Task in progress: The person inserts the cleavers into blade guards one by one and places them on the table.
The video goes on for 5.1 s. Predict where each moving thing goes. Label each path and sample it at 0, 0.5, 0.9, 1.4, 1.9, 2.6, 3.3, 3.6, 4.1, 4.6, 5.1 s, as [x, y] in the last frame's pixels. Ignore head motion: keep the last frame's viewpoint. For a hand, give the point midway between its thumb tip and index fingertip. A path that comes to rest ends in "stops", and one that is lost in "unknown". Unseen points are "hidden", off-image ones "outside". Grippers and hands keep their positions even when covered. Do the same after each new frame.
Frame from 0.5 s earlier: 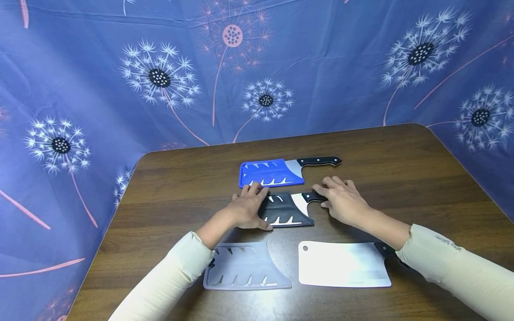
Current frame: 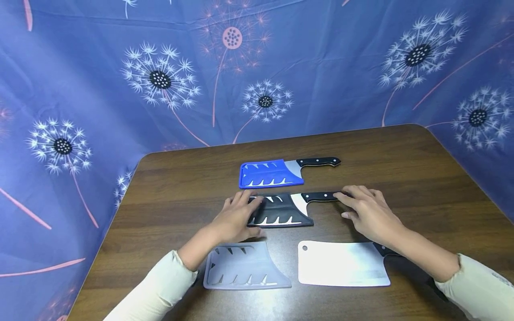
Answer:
large steel cleaver with black handle: [363, 262] [363, 262] [363, 262] [363, 262] [364, 261] [366, 261] [371, 231] [375, 220] [374, 221] [372, 224] [359, 225]
translucent white blade guard: [244, 267] [244, 267] [244, 267] [244, 267] [247, 268] [248, 269] [250, 241] [247, 225] [249, 221] [249, 222] [251, 225]
left hand: [269, 216] [258, 239] [248, 256] [246, 272] [249, 272] [249, 272] [250, 242] [246, 229] [247, 225] stops
right hand: [345, 206] [375, 221] [386, 228] [392, 245] [393, 250] [394, 248] [412, 225] [420, 217] [421, 217] [420, 219] [406, 218]

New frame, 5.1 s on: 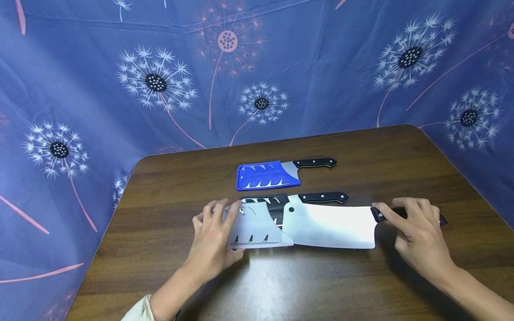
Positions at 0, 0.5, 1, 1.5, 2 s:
large steel cleaver with black handle: [353, 225] [339, 227] [310, 227] [308, 226] [310, 233]
translucent white blade guard: [247, 226] [255, 230] [276, 234] [279, 233] [281, 241]
left hand: [247, 228] [255, 231] [274, 234] [277, 234] [280, 241]
right hand: [399, 218] [380, 217] [345, 220] [338, 219] [340, 226]

